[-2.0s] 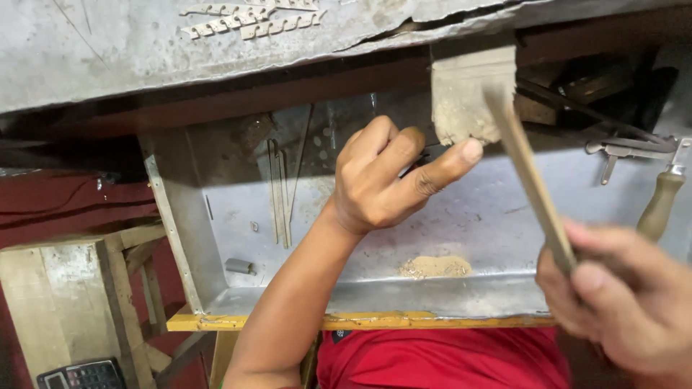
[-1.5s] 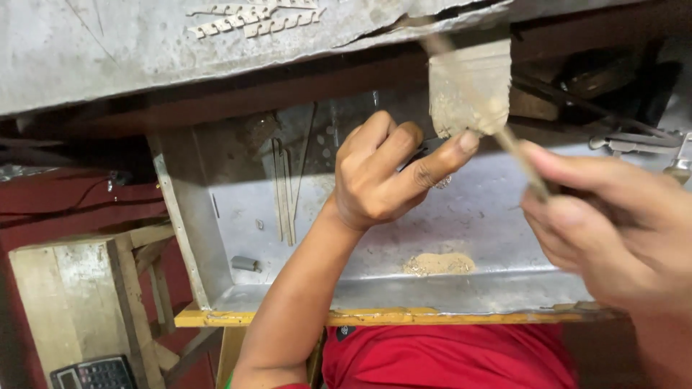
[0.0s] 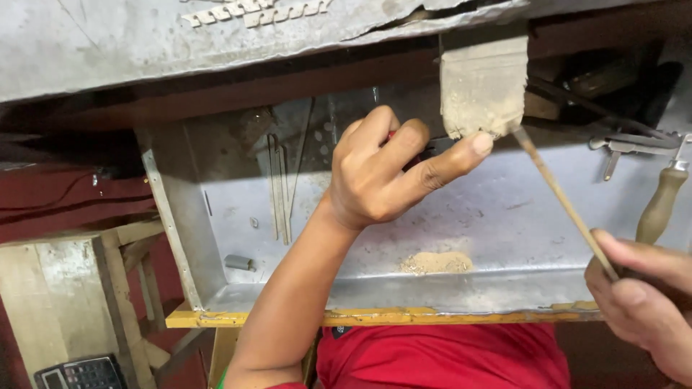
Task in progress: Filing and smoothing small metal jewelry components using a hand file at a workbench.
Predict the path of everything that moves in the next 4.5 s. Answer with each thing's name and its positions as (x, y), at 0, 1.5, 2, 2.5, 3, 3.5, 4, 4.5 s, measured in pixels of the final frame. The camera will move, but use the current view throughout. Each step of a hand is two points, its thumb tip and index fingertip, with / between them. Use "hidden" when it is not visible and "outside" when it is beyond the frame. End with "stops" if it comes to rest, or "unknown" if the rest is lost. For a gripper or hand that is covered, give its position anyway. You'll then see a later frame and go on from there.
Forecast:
flat metal hand file: (573, 214) (479, 120) (528, 171) (551, 209) (545, 192) (540, 121) (677, 147) (679, 158)
red-handled pliers: (424, 151) (430, 151) (428, 152) (426, 153) (429, 154) (434, 149) (466, 232) (462, 231)
left hand: (467, 133)/(480, 142) (443, 147)/(484, 140) (473, 139)/(490, 142) (458, 139)/(484, 141) (440, 144)/(485, 144) (449, 144)/(489, 136) (499, 248)/(516, 219) (487, 253)/(507, 214)
right hand: (627, 293)/(598, 229) (534, 193)/(533, 143) (579, 249)/(559, 196) (610, 289)/(580, 230) (607, 276)/(582, 212) (563, 200)/(566, 104) (530, 228)/(528, 203) (538, 228)/(528, 205)

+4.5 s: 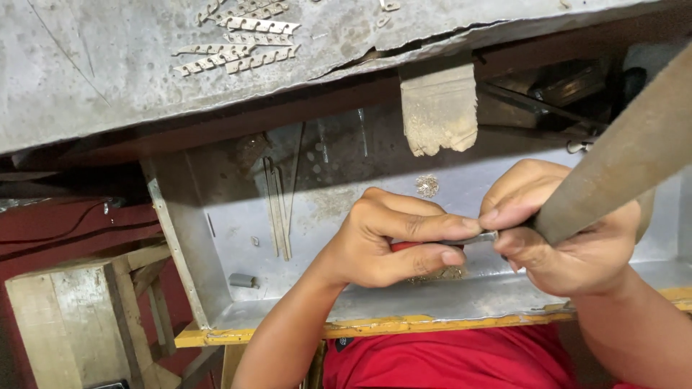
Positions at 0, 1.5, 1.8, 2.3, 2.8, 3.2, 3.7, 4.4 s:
flat metal hand file: (611, 168) (486, 154) (518, 222) (529, 204) (466, 138) (594, 119) (611, 148) (527, 225)
red-handled pliers: (432, 243) (403, 166) (404, 170) (406, 171) (401, 179) (430, 233) (432, 239) (413, 175)
small metal jewelry piece: (494, 236) hidden hidden hidden hidden (494, 202) (494, 207) hidden
left hand: (458, 262)/(470, 226) (435, 154)/(452, 156) (439, 157)/(457, 160) (434, 156)/(459, 161) (413, 173)/(452, 159) (456, 234)/(470, 204) (460, 241)/(474, 211) (420, 180)/(454, 167)
right hand: (498, 237)/(491, 216) (529, 220)/(520, 173) (565, 290)/(552, 244) (571, 280)/(553, 234) (504, 213)/(525, 136) (497, 207)/(500, 190) (500, 209)/(514, 199) (556, 280)/(542, 244)

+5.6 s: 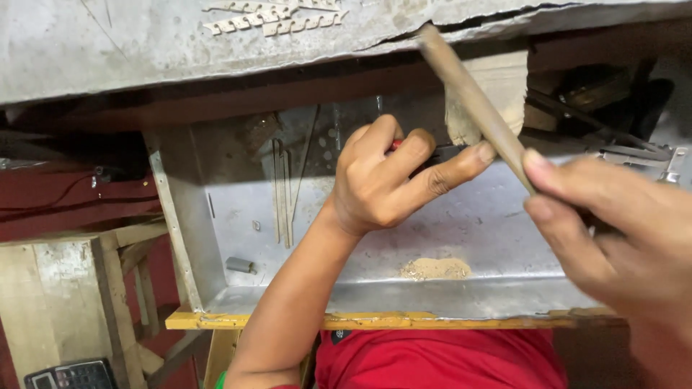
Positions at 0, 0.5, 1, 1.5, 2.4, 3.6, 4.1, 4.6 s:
flat metal hand file: (493, 128) (549, 200) (573, 217) (570, 144) (598, 192) (496, 162) (512, 178) (506, 191)
red-handled pliers: (432, 157) (433, 158) (432, 158) (433, 158) (291, 225) (362, 97) (416, 157) (423, 161)
left hand: (446, 146)/(487, 150) (457, 149)/(491, 149) (463, 151)/(494, 151) (456, 143)/(490, 150) (323, 208)/(303, 243) (360, 124)/(430, 40) (429, 184)/(423, 180) (434, 181)/(438, 180)
right hand: (532, 196)/(533, 156) (584, 264)/(575, 230) (622, 286)/(610, 241) (610, 228)/(595, 166) (637, 255)/(632, 214) (526, 203)/(524, 181) (537, 204)/(537, 191) (531, 208)/(527, 198)

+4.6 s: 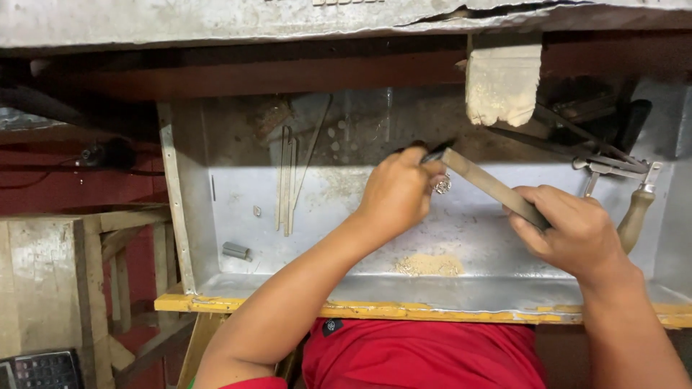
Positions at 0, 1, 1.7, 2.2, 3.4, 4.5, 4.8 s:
flat metal hand file: (500, 191) (614, 188) (637, 155) (636, 152) (545, 208) (543, 205) (517, 138)
red-handled pliers: (425, 158) (452, 198) (491, 201) (491, 198) (453, 141) stops
small metal jewelry piece: hidden (501, 199) (525, 189) (522, 191) hidden hidden hidden
left hand: (434, 178)/(437, 176) (465, 202)/(482, 147) (470, 199)/(507, 182) (469, 192)/(507, 181) (458, 131)/(507, 130) (448, 128)/(501, 128) (449, 128)/(504, 128)
right hand: (522, 208)/(519, 198) (505, 202)/(512, 197) (533, 194)/(529, 190) (527, 197)/(526, 192) (587, 274)/(570, 226) (577, 268)/(567, 223) (554, 192)/(549, 160)

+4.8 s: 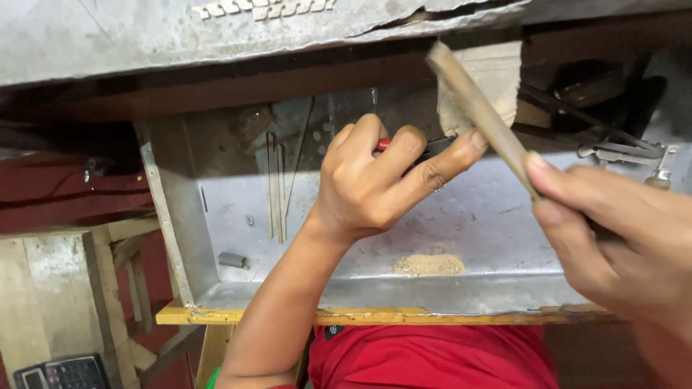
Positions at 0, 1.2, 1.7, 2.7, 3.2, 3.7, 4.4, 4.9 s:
flat metal hand file: (502, 138) (550, 187) (569, 185) (465, 108) (653, 97) (654, 122) (513, 183) (540, 200)
red-handled pliers: (426, 149) (422, 149) (421, 149) (422, 151) (447, 201) (454, 203) (423, 151) (419, 149)
left hand: (421, 136)/(480, 135) (423, 129)/(483, 138) (437, 129)/(481, 138) (447, 140)/(473, 136) (475, 206)/(492, 171) (473, 200)/(500, 174) (418, 148)/(476, 141) (431, 138)/(476, 138)
right hand: (544, 196)/(536, 162) (592, 258)/(579, 210) (614, 254)/(591, 201) (516, 168)/(502, 125) (526, 177)/(513, 162) (523, 174)/(515, 159) (543, 254)/(538, 206) (583, 270)/(574, 218)

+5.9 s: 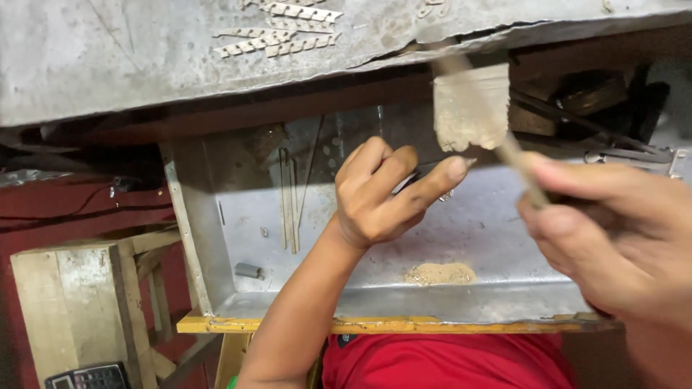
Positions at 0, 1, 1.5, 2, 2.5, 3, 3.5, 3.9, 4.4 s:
flat metal hand file: (505, 146) (536, 214) (590, 200) (538, 220) (533, 170) (464, 135) (487, 157) (553, 219) (641, 146)
red-handled pliers: (411, 180) (432, 165) (407, 195) (434, 163) (428, 167) (430, 166) (433, 164) (429, 169) (434, 177)
small metal jewelry piece: (471, 161) (469, 179) (467, 188) hidden hidden hidden hidden hidden (496, 158)
left hand: (437, 168)/(461, 164) (448, 156)/(486, 158) (444, 190)/(449, 197) (467, 151)/(488, 158) (440, 156)/(484, 158) (443, 164)/(479, 160) (450, 171)/(480, 162) (457, 165)/(483, 166) (454, 175)/(479, 159)
right hand: (548, 219)/(538, 159) (567, 294)/(561, 237) (603, 274)/(610, 208) (574, 297)/(566, 242) (582, 257)/(565, 192) (511, 208)/(515, 158) (535, 230)/(532, 178) (610, 294)/(581, 233) (535, 188)/(540, 145)

